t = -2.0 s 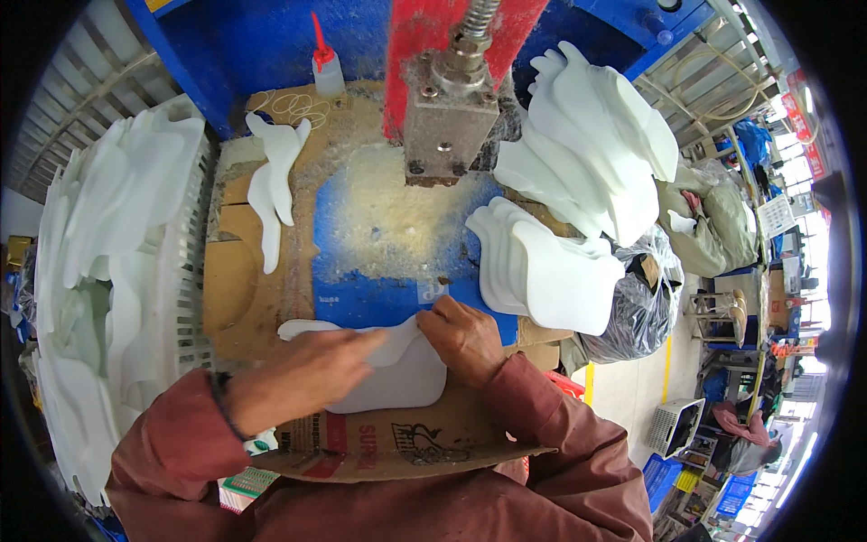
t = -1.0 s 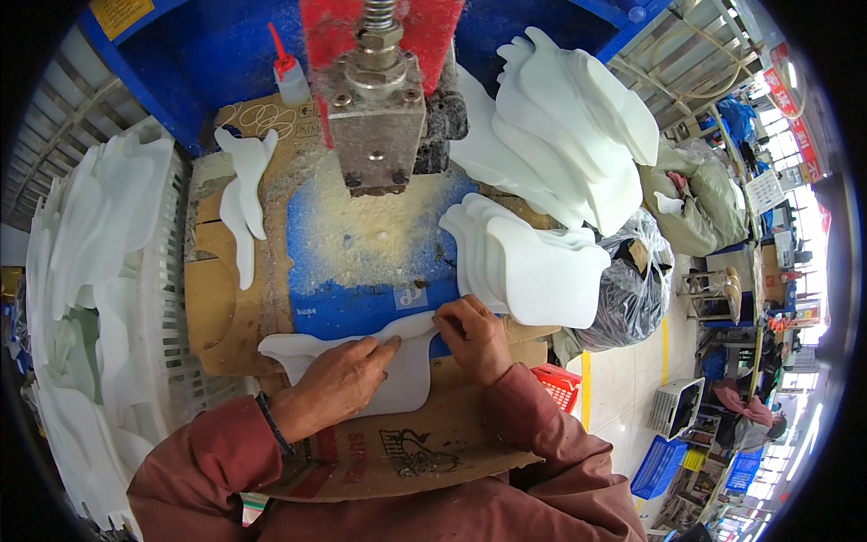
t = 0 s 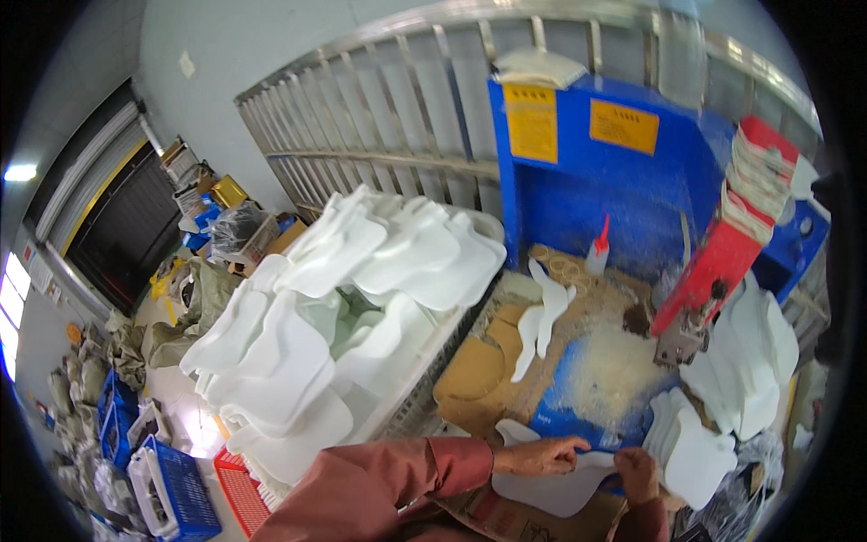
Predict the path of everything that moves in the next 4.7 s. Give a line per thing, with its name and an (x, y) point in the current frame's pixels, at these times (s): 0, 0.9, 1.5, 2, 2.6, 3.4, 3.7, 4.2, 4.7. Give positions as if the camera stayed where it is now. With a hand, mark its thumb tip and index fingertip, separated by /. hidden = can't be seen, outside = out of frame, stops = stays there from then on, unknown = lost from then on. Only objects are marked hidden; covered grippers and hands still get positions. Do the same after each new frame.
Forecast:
white foam panel: (558, 484) (548, 480) (445, 320) (409, 253) hidden hidden hidden hidden hidden
narrow curved white foam strip: (576, 459) (564, 460) (443, 293) (403, 222) hidden hidden hidden hidden hidden
white foam panel: (700, 458) (700, 458) (700, 458) (700, 458) (700, 458) (700, 458) (700, 458) (694, 446) (600, 435)
left hand: (570, 470)/(589, 449) (543, 474)/(545, 459) (427, 322)/(434, 296) (364, 241)/(360, 213) (519, 456)/(519, 446) (477, 412)/(464, 427) (497, 424)/(483, 441) (520, 425)/(522, 435) (569, 438)/(575, 425)
right hand: (617, 457)/(618, 453) (621, 466)/(622, 452) (632, 451)/(629, 427) (630, 482)/(630, 463) (622, 508)/(607, 510) (635, 512)/(632, 510) (654, 494)/(682, 461) (697, 483)/(705, 457) (595, 492)/(599, 462)

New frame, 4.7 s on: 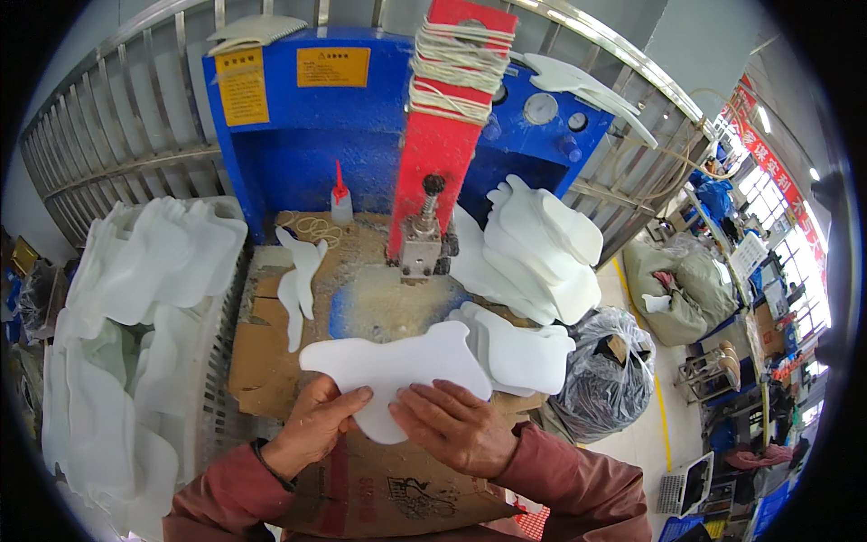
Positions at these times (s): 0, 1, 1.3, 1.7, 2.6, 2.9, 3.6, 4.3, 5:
white foam panel: (393, 375) (348, 373) (329, 363) (333, 353) (328, 352) (331, 350) (361, 339) (408, 327) (399, 326)
left hand: (363, 389)/(369, 374) (289, 382)/(295, 361) (269, 364)/(272, 335) (279, 356)/(282, 327) (263, 349)/(268, 321) (267, 346)/(272, 319) (299, 333)/(306, 307) (350, 313)/(356, 298) (338, 309)/(342, 299)
right hand: (426, 431)/(406, 401) (411, 339)/(407, 336) (401, 332)/(393, 323) (413, 325)/(404, 312) (398, 328)/(395, 324) (401, 325)/(396, 321) (434, 316)/(429, 308) (479, 304)/(474, 296) (473, 303)/(467, 294)

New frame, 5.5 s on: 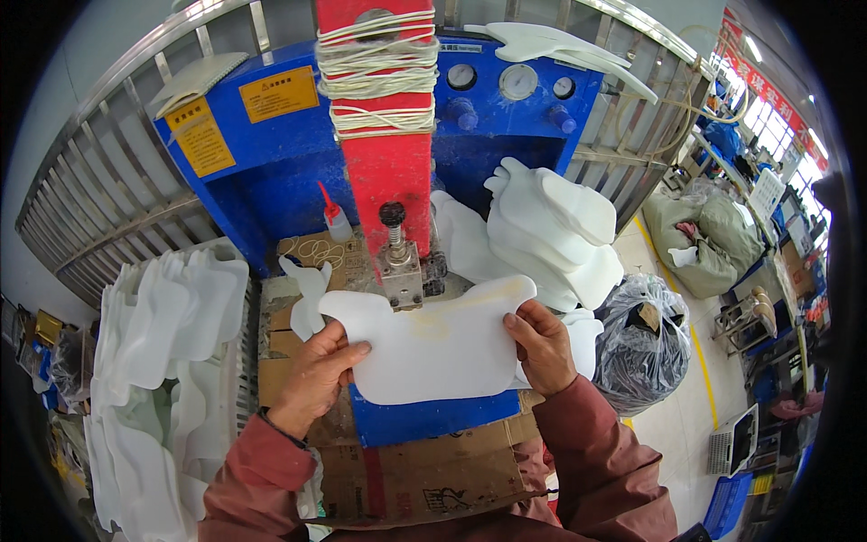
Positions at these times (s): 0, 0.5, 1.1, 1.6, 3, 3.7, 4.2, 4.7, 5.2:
white foam panel: (433, 348) (455, 355) (484, 362) (492, 371) (376, 445) (376, 445) (376, 445) (375, 433) (377, 430)
narrow curved white foam strip: (312, 286) (312, 286) (312, 286) (312, 286) (333, 264) (377, 431) (394, 437) (390, 424) (391, 421)
left hand: (365, 347)/(370, 325) (391, 349)/(389, 342) (421, 360)/(423, 339) (431, 364)/(433, 353) (330, 309)/(312, 287) (356, 447)/(371, 428) (341, 436)/(349, 419) (335, 417)/(336, 407) (335, 405)/(334, 396)
right hand: (507, 317)/(500, 305) (526, 326)/(519, 314) (552, 337)/(546, 330) (561, 349)/(557, 349) (485, 437)/(479, 427) (414, 467)/(378, 432) (423, 468)/(399, 433) (413, 457)/(390, 423) (400, 444)/(385, 412)

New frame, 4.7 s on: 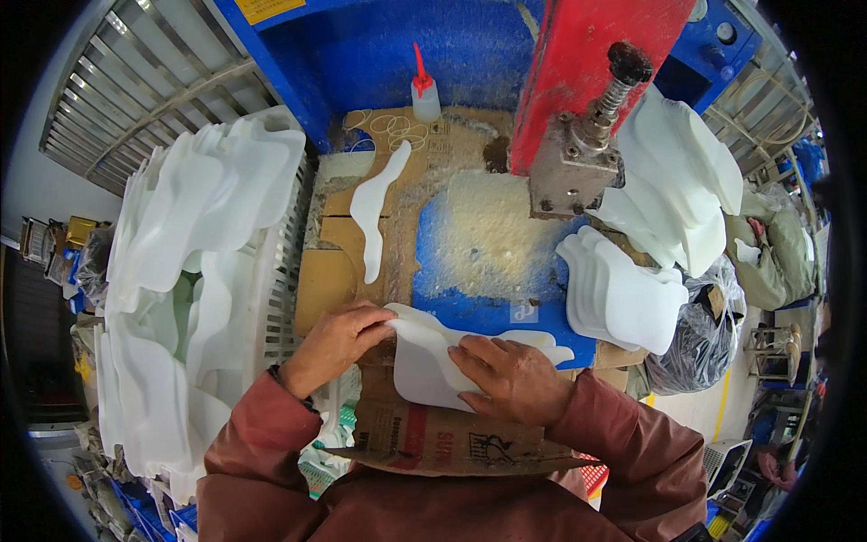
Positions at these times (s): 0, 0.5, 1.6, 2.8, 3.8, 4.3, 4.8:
white foam panel: (447, 371) (446, 365) (452, 367) (477, 371) (482, 371) (487, 366) (489, 363)
narrow curved white foam strip: (461, 356) (459, 344) (463, 337) (492, 344) (487, 334) (495, 329) (495, 326)
left hand: (388, 332)/(391, 319) (389, 315)/(389, 303) (387, 314)/(388, 304) (450, 353)/(460, 334) (471, 362)/(496, 343) stops
right hand: (471, 396)/(456, 351) (458, 376)/(450, 335) (453, 373)/(443, 348) (521, 358)/(520, 343) (522, 346)/(525, 332) (539, 347)/(547, 343) (541, 341)/(546, 337)

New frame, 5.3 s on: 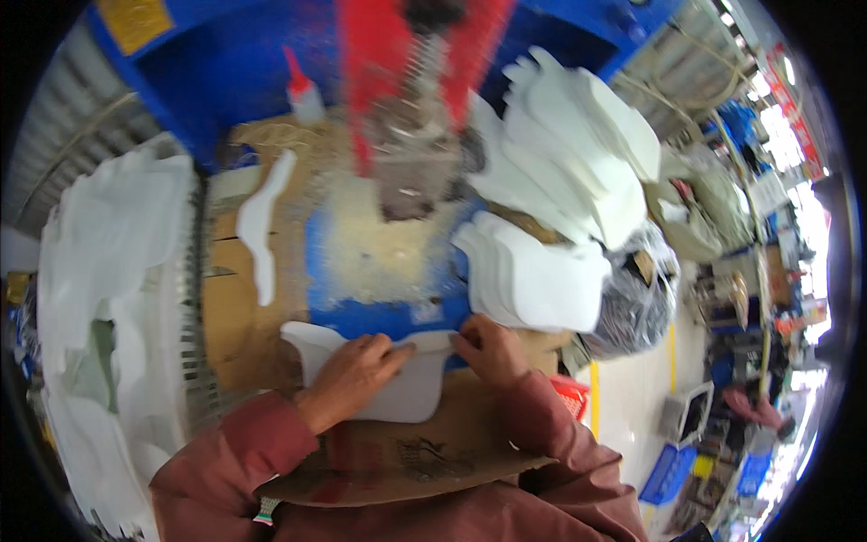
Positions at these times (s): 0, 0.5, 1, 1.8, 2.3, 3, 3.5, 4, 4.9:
white foam panel: (386, 383) (403, 363) (392, 348) (19, 334) hidden hidden hidden hidden hidden
narrow curved white foam strip: (379, 347) (400, 333) (379, 335) hidden hidden hidden hidden hidden hidden
white foam panel: (549, 282) (549, 282) (549, 282) (549, 282) (549, 282) (571, 299) (409, 348) (353, 345) (333, 320)
left hand: (389, 371)/(410, 349) (398, 353)/(412, 312) (355, 364)/(356, 310) unknown
right hand: (454, 337)/(466, 337) (457, 326)/(453, 319) (442, 336)/(432, 300) (433, 339)/(415, 315) (528, 329)/(544, 292) (589, 333)/(591, 304) (498, 380)/(517, 333) (431, 297)/(426, 272) (426, 274)/(413, 248)

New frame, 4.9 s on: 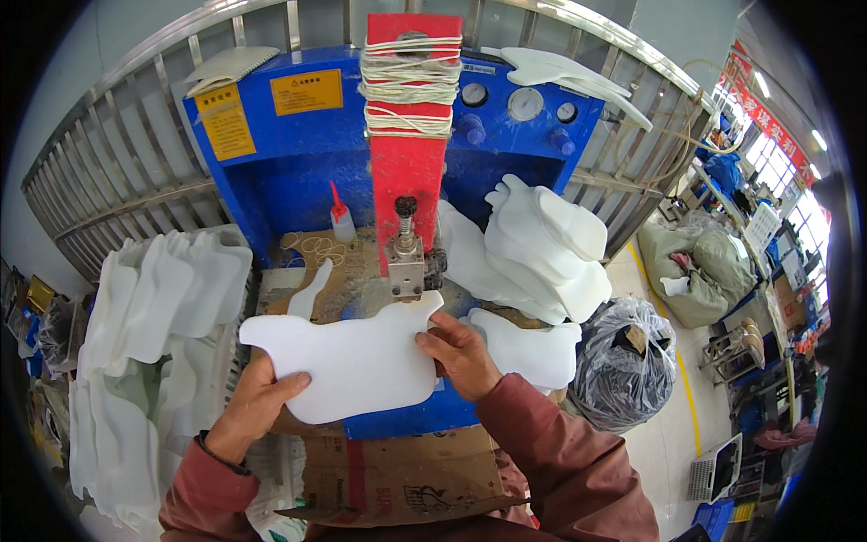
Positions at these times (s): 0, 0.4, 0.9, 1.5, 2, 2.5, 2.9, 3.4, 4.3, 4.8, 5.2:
white foam panel: (355, 363) (376, 349) (407, 336) (390, 330) (422, 335) (445, 341) (464, 347) (479, 350) (377, 433) stops
narrow curved white foam strip: (302, 299) (302, 299) (302, 299) (302, 299) (302, 299) (302, 299) (302, 299) (302, 299) (301, 304) (278, 299) (361, 407)
left hand: (305, 377)/(307, 346) (325, 364)/(331, 337) (360, 350)/(365, 335) (337, 342)/(341, 325) (368, 345)/(372, 326) (388, 350)/(390, 328) (405, 354)/(407, 333) (427, 359)/(430, 337) (312, 364)/(299, 336) (248, 334)/(250, 320) (291, 395)/(310, 389)
right hand: (420, 338)/(413, 323) (441, 323)/(437, 307) (477, 314)/(470, 300) (456, 310)/(447, 299) (489, 318)/(480, 306) (508, 327)/(498, 316) (523, 337)/(515, 324) (542, 348)/(536, 337) (469, 426)/(482, 430) (445, 416)/(442, 404) (404, 434)/(369, 393)

